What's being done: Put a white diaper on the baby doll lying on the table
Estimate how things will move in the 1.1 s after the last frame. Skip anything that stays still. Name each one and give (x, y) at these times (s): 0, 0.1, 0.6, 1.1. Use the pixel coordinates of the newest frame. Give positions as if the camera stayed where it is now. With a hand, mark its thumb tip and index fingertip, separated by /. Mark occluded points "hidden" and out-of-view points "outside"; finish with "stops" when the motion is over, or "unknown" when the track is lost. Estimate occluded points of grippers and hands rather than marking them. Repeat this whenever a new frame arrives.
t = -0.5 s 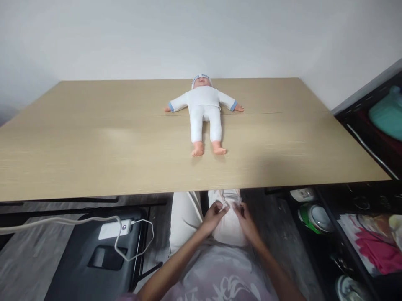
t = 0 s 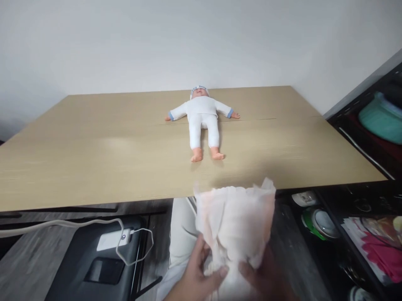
white diaper: (234, 251) (226, 235) (213, 215) (210, 208)
left hand: (223, 273)/(213, 233) (219, 246)/(210, 221) (207, 213)/(203, 208) (207, 213)/(201, 211)

